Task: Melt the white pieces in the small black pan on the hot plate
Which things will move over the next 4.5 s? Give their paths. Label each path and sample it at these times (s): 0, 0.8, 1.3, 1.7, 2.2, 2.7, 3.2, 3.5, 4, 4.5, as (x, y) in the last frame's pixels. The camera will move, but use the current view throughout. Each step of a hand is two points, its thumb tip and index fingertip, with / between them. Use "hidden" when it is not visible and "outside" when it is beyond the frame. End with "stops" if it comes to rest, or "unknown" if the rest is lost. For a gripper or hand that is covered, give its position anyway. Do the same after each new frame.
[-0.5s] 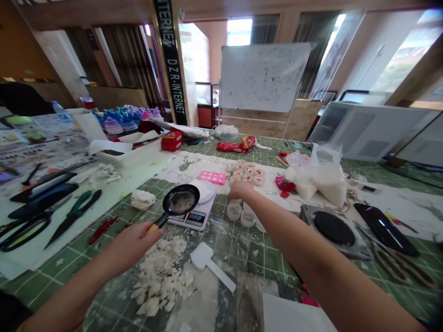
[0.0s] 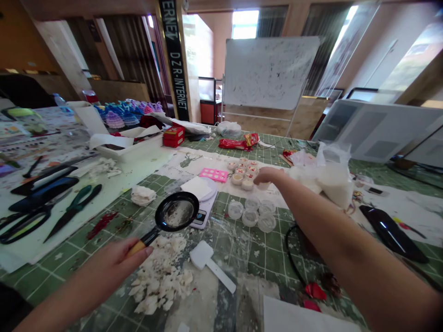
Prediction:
small black pan: (176, 212) (146, 234) (152, 241) (167, 243) (178, 226) (178, 215) (175, 248) (196, 258) (196, 268) (163, 252)
white plastic scoop: (209, 263) (210, 257) (215, 241) (218, 258) (202, 267) (199, 269) (217, 232) (214, 229) (215, 229) (230, 249)
white wax pieces: (162, 272) (162, 272) (162, 272) (162, 272) (180, 279) (183, 272) (205, 232) (198, 246) (200, 248) (175, 234)
left hand: (151, 252)/(136, 264) (115, 288)/(89, 311) (126, 299)/(116, 319) (144, 293)/(137, 308) (164, 270)/(163, 277) (166, 264)/(169, 269) (150, 296)/(133, 321) (164, 309)/(149, 330) (160, 318)/outside (128, 310)/outside

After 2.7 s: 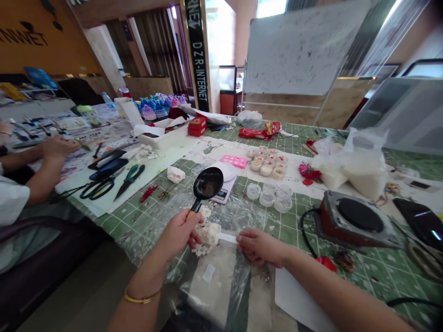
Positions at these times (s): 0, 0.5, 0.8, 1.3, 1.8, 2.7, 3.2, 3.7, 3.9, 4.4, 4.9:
small black pan: (208, 184) (206, 207) (222, 216) (223, 222) (198, 208) (171, 206) (173, 204) (193, 192) (200, 187) (196, 204) (213, 214)
white plastic scoop: (220, 236) (238, 209) (235, 208) (236, 209) (249, 228) (203, 224) (217, 203) (205, 222) (205, 227) (224, 213) (227, 203)
white wax pieces: (208, 233) (228, 205) (221, 218) (222, 220) (202, 207) (175, 204) (178, 201) (194, 192) (200, 189) (194, 203) (212, 213)
left hand: (201, 214)/(202, 221) (191, 234)/(181, 246) (201, 242)/(191, 253) (199, 246)/(191, 257) (179, 238)/(165, 252) (154, 240)/(143, 252) (161, 233)/(157, 242) (186, 215)/(185, 223) (194, 211)/(193, 218) (185, 229)/(177, 241) (195, 241)/(184, 256)
right hand: (237, 237)/(244, 248) (262, 216)/(267, 228) (259, 222)/(262, 230) (263, 230)/(265, 238) (270, 229)/(275, 240) (221, 228)/(219, 238) (229, 211)/(231, 220) (216, 234)/(217, 244) (218, 237)/(215, 246) (242, 226)/(240, 237) (246, 225)/(246, 227)

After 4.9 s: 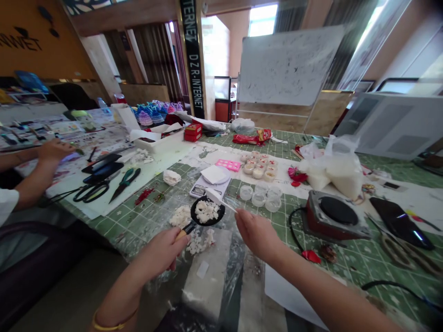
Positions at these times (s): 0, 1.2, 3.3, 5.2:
small black pan: (208, 211) (220, 199) (347, 201) (363, 204)
white plastic scoop: (220, 200) (223, 235) (257, 228) (257, 228)
white wax pieces: (207, 211) (219, 199) (347, 202) (365, 205)
left hand: (190, 236)/(180, 250) (209, 221)/(205, 229) (321, 216)/(304, 225) (346, 218)/(341, 231)
right hand: (238, 220)/(237, 222) (238, 249)/(238, 262) outside/(368, 331) unknown

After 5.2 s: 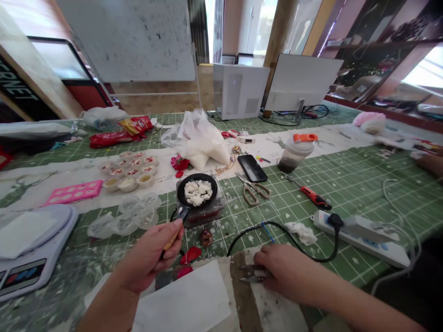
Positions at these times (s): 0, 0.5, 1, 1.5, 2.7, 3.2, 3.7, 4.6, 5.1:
small black pan: (197, 192) (174, 184) (175, 187) (177, 187) (191, 190) (183, 189) (167, 185) stops
red thread snips: hidden (240, 177) (210, 173) (218, 177) (217, 179) (221, 173) (209, 176) (216, 173) (210, 172)
white wax pieces: (198, 192) (176, 186) (176, 189) (179, 189) (191, 192) (185, 190) (167, 188) stops
left hand: (180, 220)/(180, 239) (159, 222)/(163, 241) (162, 222)/(164, 243) (167, 222)/(168, 242) (175, 223)/(177, 243) (169, 222)/(169, 244) (157, 222)/(158, 244) (162, 222)/(163, 245) (160, 222)/(162, 245)

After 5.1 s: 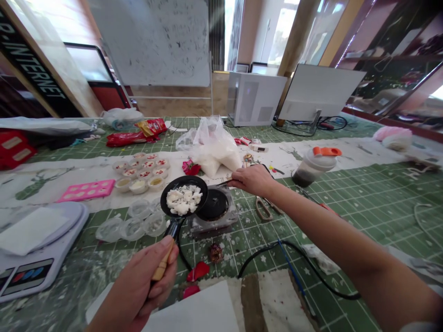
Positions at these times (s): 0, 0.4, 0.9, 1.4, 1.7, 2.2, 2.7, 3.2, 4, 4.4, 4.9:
small black pan: (184, 197) (183, 197) (184, 198) (185, 198) (185, 199) (187, 199) (187, 200) (193, 205) (221, 226) (229, 236) (194, 228)
red thread snips: (226, 183) (234, 184) (236, 196) (238, 201) (238, 202) (234, 183) (236, 188) (238, 190) (248, 209) (263, 225) (283, 309)
white wax pieces: (184, 199) (183, 200) (184, 200) (185, 201) (185, 201) (187, 201) (187, 202) (193, 207) (220, 228) (227, 238) (195, 230)
left hand: (174, 236)/(174, 264) (173, 237)/(173, 265) (173, 239)/(173, 267) (174, 241)/(174, 270) (174, 240)/(175, 269) (175, 241)/(175, 269) (176, 242)/(176, 269) (181, 250)/(180, 278) (201, 277)/(200, 317) (194, 298)/outside unknown
right hand: (230, 184)/(238, 182) (240, 188)/(247, 187) (244, 198)/(252, 198) (245, 203)/(253, 201) (244, 204)/(253, 202) (239, 187)/(245, 186) (242, 191)/(247, 191) (244, 195)/(253, 198) (273, 216)/(252, 206) (293, 232)/(270, 224) outside/(291, 292)

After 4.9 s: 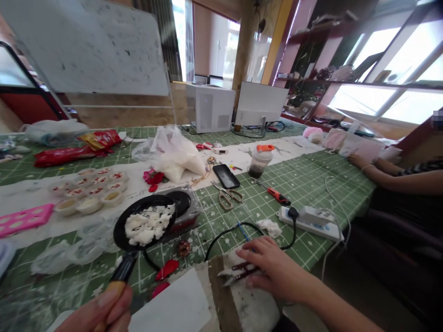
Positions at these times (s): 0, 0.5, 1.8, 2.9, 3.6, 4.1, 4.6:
small black pan: (153, 221) (114, 222) (134, 216) (173, 204) stops
crumpled white tissue: (269, 227) (257, 212) hidden (255, 218) (217, 272) (267, 216) (267, 216)
white wax pieces: (153, 223) (117, 223) (136, 218) (173, 205) stops
right hand: (251, 279)/(238, 253) (265, 214)/(258, 211) (191, 181)/(193, 182) (261, 225)/(261, 223) (227, 274)/(220, 272) (258, 237)/(256, 240) (252, 248)/(255, 250)

